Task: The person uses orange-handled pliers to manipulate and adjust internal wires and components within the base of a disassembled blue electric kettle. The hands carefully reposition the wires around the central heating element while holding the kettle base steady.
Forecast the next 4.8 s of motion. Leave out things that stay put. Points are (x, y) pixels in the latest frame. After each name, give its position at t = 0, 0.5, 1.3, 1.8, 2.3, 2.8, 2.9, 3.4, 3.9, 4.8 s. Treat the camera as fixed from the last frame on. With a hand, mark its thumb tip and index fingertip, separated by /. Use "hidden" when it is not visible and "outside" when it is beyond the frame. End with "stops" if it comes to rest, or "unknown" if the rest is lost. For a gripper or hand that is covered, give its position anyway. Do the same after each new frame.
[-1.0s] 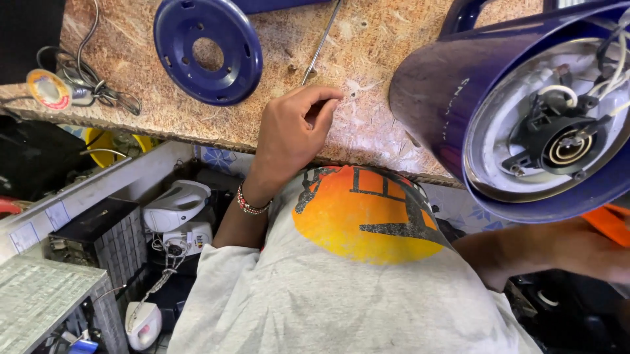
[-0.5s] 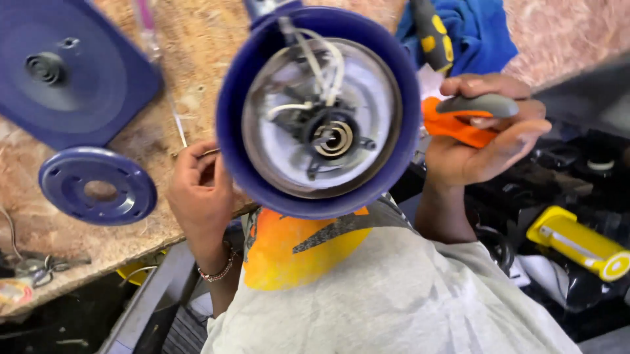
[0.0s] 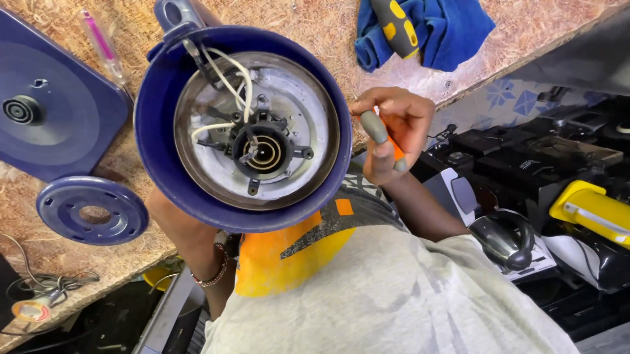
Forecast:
blue electric kettle body: (242, 128) (242, 128) (242, 128) (242, 128) (252, 132) (267, 117) (249, 143) (232, 148) (247, 129) (253, 124)
orange-handled pliers: (384, 143) (390, 129) (410, 102) (371, 113) (357, 168) (372, 132) (377, 139) (483, 123) (432, 151) (264, 242)
left hand: (193, 178)/(183, 207) (158, 129)/(155, 142) outside (99, 156)/(121, 11) (215, 232)/(171, 66) (197, 237)/(23, 109) (215, 232)/(51, 98) (229, 220)/(116, 124) (259, 206)/(146, 163) (275, 199)/(163, 160)
right hand: (383, 141)/(388, 110) (373, 118)/(357, 99) (414, 91)/(385, 78) (339, 101)/(330, 75) (338, 181)/(337, 166) (338, 124)/(319, 81) (348, 122)/(331, 76) (594, 122)/(521, 52) unknown

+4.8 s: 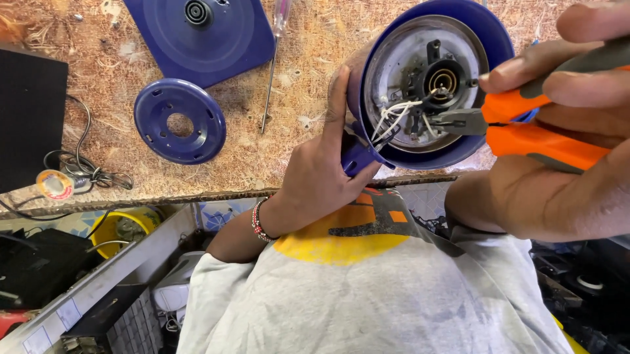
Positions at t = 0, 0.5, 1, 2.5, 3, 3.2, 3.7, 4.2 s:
blue electric kettle body: (428, 87) (430, 91) (430, 91) (445, 80) (447, 76) (448, 76) (449, 79) (452, 69)
orange-handled pliers: (527, 123) (522, 129) (520, 131) (554, 129) (536, 117) (541, 116) (526, 127) (596, 117)
left hand: (386, 162)/(341, 82) (385, 165)/(339, 85) (384, 167)/(341, 87) (449, 168)/(455, 89) (449, 158)/(452, 89) (450, 159)/(454, 91) (460, 163)/(458, 89) (457, 158)/(459, 88)
right hand: (438, 142)/(602, 102) outside/(592, 65) (436, 189)/(614, 129) (452, 162)/outside (627, 93)/outside (430, 173)/(628, 100) (520, 110)/(598, 93) outside

